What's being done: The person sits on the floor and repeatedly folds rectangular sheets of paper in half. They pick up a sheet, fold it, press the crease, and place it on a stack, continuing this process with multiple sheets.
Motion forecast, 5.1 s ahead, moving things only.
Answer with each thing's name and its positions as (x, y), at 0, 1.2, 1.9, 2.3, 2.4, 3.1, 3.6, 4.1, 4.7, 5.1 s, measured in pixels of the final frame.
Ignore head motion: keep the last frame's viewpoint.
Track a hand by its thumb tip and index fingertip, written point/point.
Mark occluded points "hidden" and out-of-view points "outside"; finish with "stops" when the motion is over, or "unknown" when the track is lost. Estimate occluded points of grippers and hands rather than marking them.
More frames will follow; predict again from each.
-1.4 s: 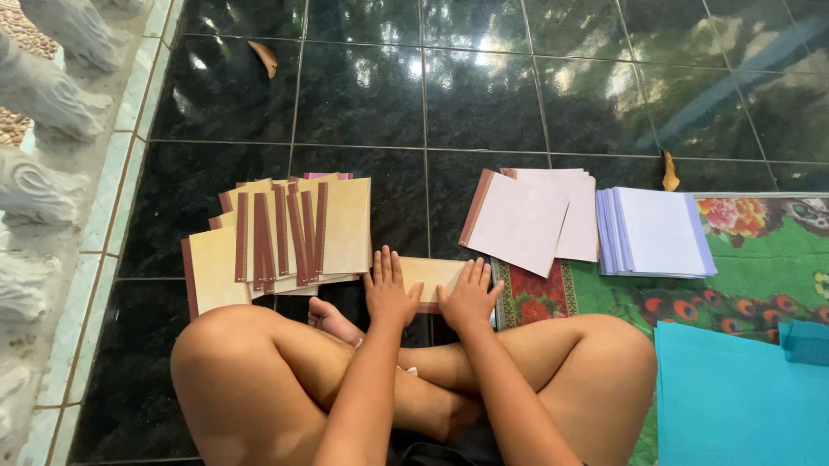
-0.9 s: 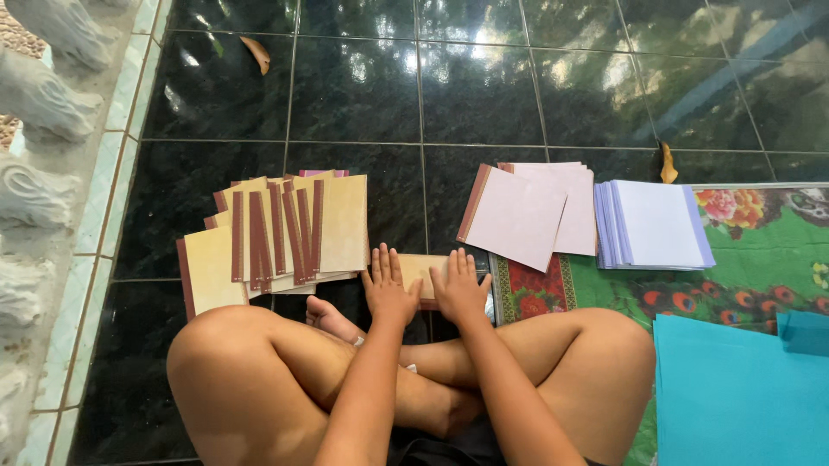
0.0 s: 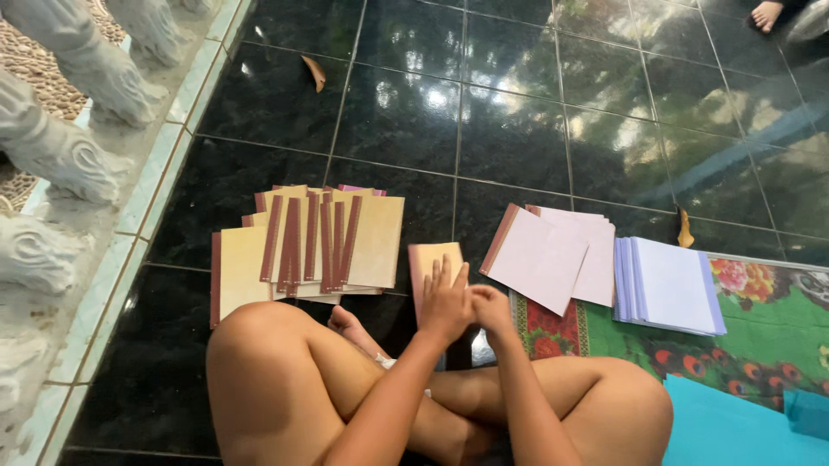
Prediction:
yellow and pink paper sheet with maroon border: (437, 276) (376, 236) stops
yellow and pink paper sheet with maroon border: (535, 258) (526, 258) (466, 258) (461, 255) (456, 253) (438, 257) (437, 254) (436, 256) (440, 265) (439, 280)
left hand: (471, 293)/(467, 265) (452, 259)/(448, 237) (456, 303)/(445, 279) (456, 303)/(446, 279) (456, 301)/(447, 279) (452, 294)/(443, 269) (452, 298)/(444, 267) (452, 299)/(444, 271) (456, 303)/(445, 278) (449, 309)/(454, 291)
right hand: (469, 297)/(465, 289) (477, 284)/(499, 273) (489, 280)/(516, 269) (500, 259)/(509, 265) (500, 258)/(487, 267) (453, 291)/(448, 281) (434, 256)/(454, 227) (437, 253)/(460, 233) (449, 303)/(470, 297) (456, 287)/(463, 279)

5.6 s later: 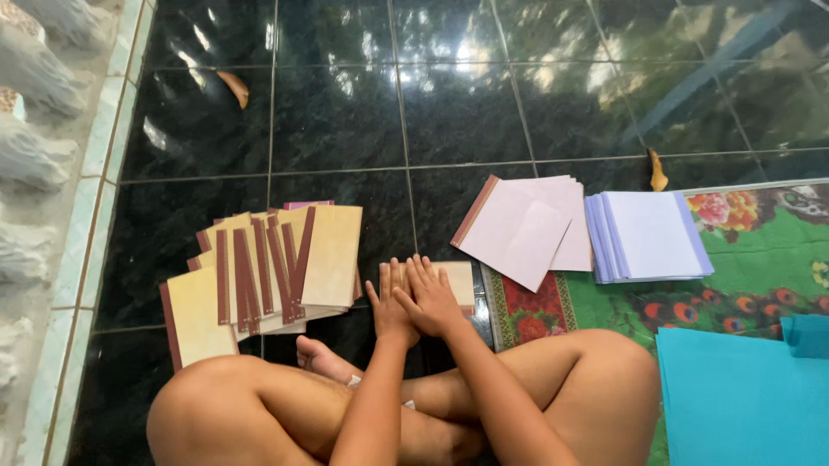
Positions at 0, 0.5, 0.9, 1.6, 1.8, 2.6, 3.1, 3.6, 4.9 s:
yellow and pink paper sheet with maroon border: (437, 286) (433, 285) (432, 285) (420, 287) (427, 287) (432, 288) (423, 286) (401, 254) (322, 254)
left hand: (414, 319)/(408, 270) (431, 289)/(408, 261) (436, 292)/(420, 259) (417, 290)/(387, 258) (420, 288)/(390, 258) (413, 299)/(397, 265) (417, 289)/(401, 263) (433, 269)/(403, 235) (405, 264)/(390, 242)
right hand: (392, 292)/(408, 261) (445, 288)/(465, 264) (445, 289)/(465, 266) (420, 287)/(436, 257) (437, 278)/(464, 258) (393, 299)/(410, 260) (429, 291)/(442, 270) (429, 274)/(432, 266) (421, 258)/(429, 244)

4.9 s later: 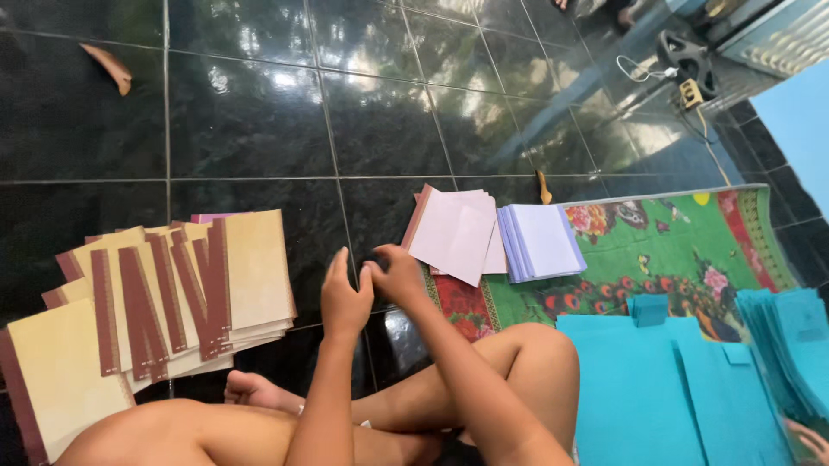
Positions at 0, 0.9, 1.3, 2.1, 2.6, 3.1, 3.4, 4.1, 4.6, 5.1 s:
yellow and pink paper sheet with maroon border: (448, 236) (389, 238) (367, 265) (362, 266) (377, 295) (387, 293) (379, 294) stops
left hand: (364, 270)/(344, 248) (359, 279)/(334, 275) (342, 305)/(320, 283) (357, 290)/(362, 306) (380, 309)/(363, 282) (379, 335)/(366, 288) (388, 318)/(362, 285) (377, 311)/(340, 278) (375, 313)/(339, 280) (393, 316)/(393, 280)
right hand: (367, 264)/(373, 250) (377, 284)/(372, 274) (402, 278)/(419, 257) (374, 291)/(375, 277) (375, 320)/(379, 307) (353, 319)/(353, 276) (388, 288)/(402, 260) (387, 287)/(401, 260) (377, 287)/(385, 259) (392, 283)/(403, 257)

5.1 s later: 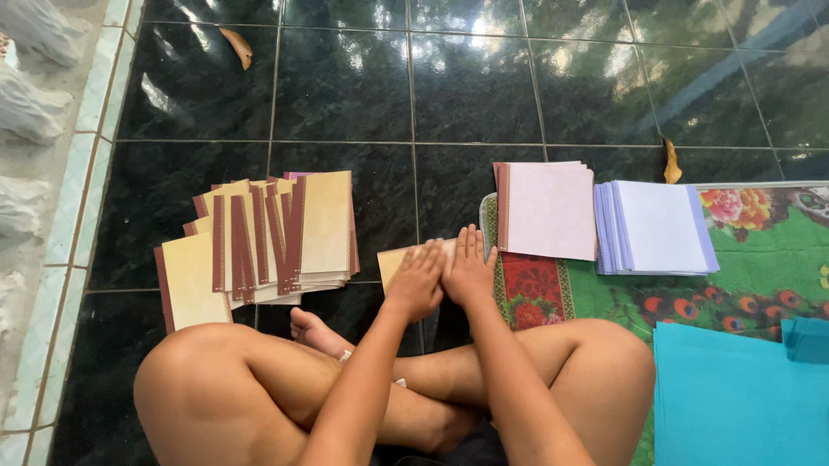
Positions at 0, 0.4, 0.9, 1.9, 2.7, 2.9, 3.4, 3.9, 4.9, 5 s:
yellow and pink paper sheet with maroon border: (426, 268) (422, 269) (425, 269) (435, 262) (428, 264) (429, 267) (417, 264) (364, 207) (324, 227) (324, 227)
left hand: (441, 289)/(446, 253) (424, 283)/(387, 250) (426, 285)/(389, 250) (408, 277)/(392, 245) (426, 271)/(403, 237) (420, 273)/(396, 238) (418, 265)/(404, 244) (412, 230)/(397, 205) (431, 256)/(416, 234) (439, 261)/(429, 243)
right hand: (446, 256)/(463, 231) (442, 255)/(459, 229) (438, 257)/(460, 228) (393, 278)/(399, 250) (443, 257)/(453, 229) (442, 258)/(448, 233) (440, 275)/(455, 266) (398, 271)/(400, 269) (489, 251)/(518, 239) (487, 249)/(498, 244)

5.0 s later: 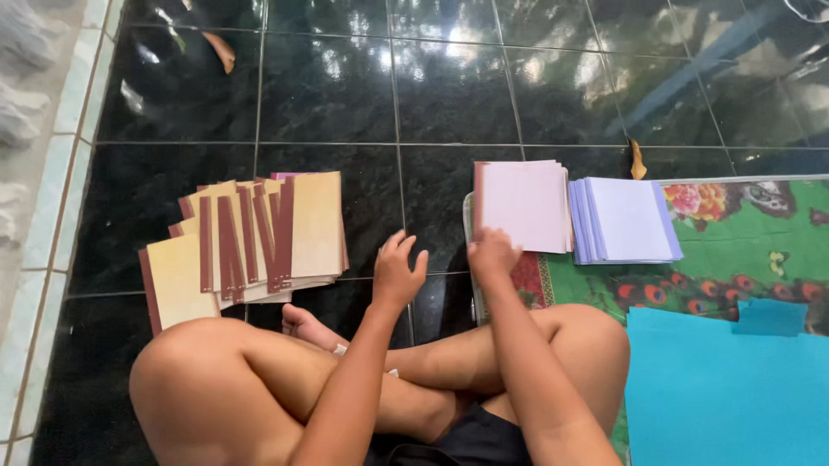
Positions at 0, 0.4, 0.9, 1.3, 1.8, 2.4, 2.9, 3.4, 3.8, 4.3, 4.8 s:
yellow and pink paper sheet with maroon border: (519, 207) (430, 234) (414, 233) (401, 236) (414, 252) (418, 258) (417, 256) (409, 260) (417, 257) stops
left hand: (425, 254)/(414, 237) (415, 247)/(388, 241) (390, 255)/(374, 243) (382, 240)/(392, 250) (427, 276)/(418, 284) (405, 291)/(397, 247) (428, 269)/(415, 241) (405, 267)/(381, 241) (398, 269)/(384, 239) (420, 271)/(423, 239) (399, 269)/(375, 239)
right hand: (470, 244)/(480, 239) (404, 267)/(404, 258) (453, 224)/(464, 224) (418, 239)/(410, 243) (422, 269)/(422, 257) (378, 271)/(390, 235) (420, 258)/(443, 231) (418, 256)/(442, 231) (380, 266)/(381, 236) (423, 251)/(439, 227) (380, 272)/(391, 233)

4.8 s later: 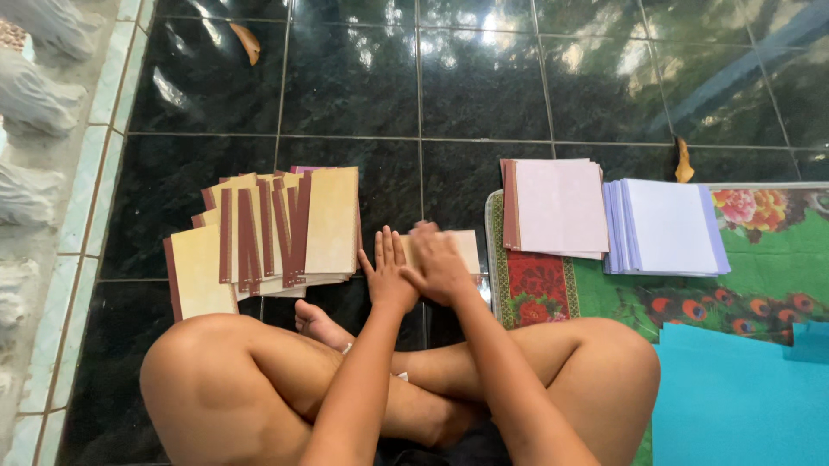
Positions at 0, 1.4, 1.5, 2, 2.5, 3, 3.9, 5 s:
yellow and pink paper sheet with maroon border: (437, 256) (431, 256) (432, 255) (433, 255) (433, 264) (420, 274) (329, 223) (326, 220)
yellow and pink paper sheet with maroon border: (557, 206) (557, 206) (557, 206) (557, 206) (557, 206) (557, 206) (557, 206) (428, 233)
left hand: (418, 267)/(395, 236) (424, 277)/(401, 238) (434, 273)/(402, 237) (435, 273)/(415, 234) (431, 282)/(405, 238) (423, 287)/(428, 265) (378, 235)/(351, 224) (404, 249)/(385, 231)
right hand: (398, 270)/(411, 231) (421, 261)/(439, 224) (440, 253)/(468, 222) (439, 252)/(466, 225) (440, 272)/(459, 256) (443, 287)/(455, 287) (381, 253)/(383, 248) (438, 241)/(441, 243)

